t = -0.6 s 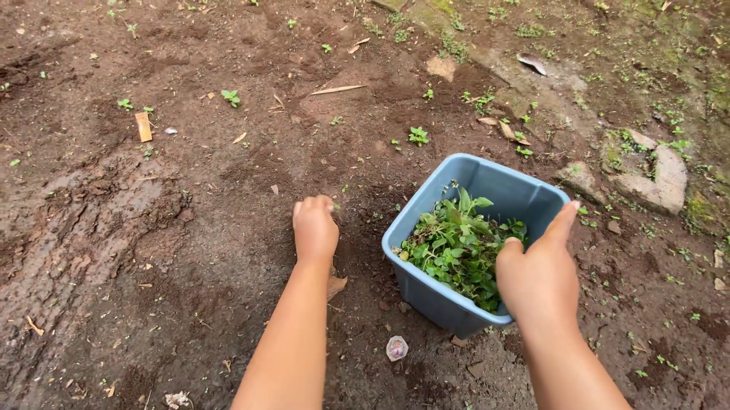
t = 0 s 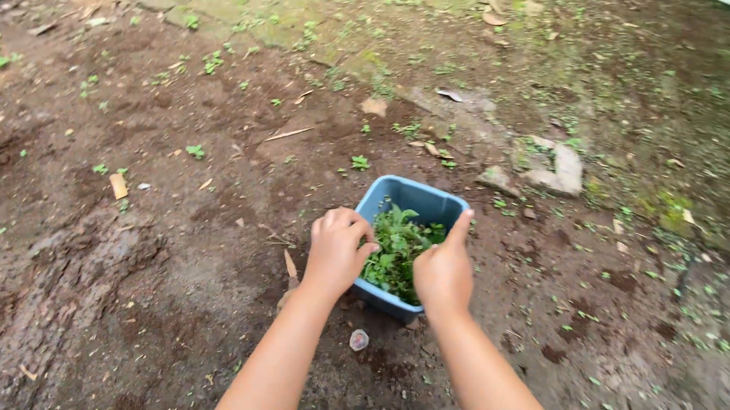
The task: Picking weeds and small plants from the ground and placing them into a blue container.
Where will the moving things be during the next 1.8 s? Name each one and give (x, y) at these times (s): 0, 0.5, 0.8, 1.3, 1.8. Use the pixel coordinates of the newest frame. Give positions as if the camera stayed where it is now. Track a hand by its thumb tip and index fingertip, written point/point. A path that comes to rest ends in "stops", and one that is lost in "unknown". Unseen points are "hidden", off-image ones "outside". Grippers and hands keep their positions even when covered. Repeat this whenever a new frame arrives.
blue plastic container with weeds: (405, 248) (431, 254) (418, 227) (406, 223) (406, 223)
left hand: (375, 248)/(370, 240) (396, 267)/(408, 233) (403, 255)/(400, 217) (438, 213)/(415, 182) (454, 197)/(426, 175)
right hand: (436, 248)/(477, 211) (494, 271)/(531, 221) (585, 266)/(594, 215) (529, 267)/(524, 250) (473, 192)/(479, 174)

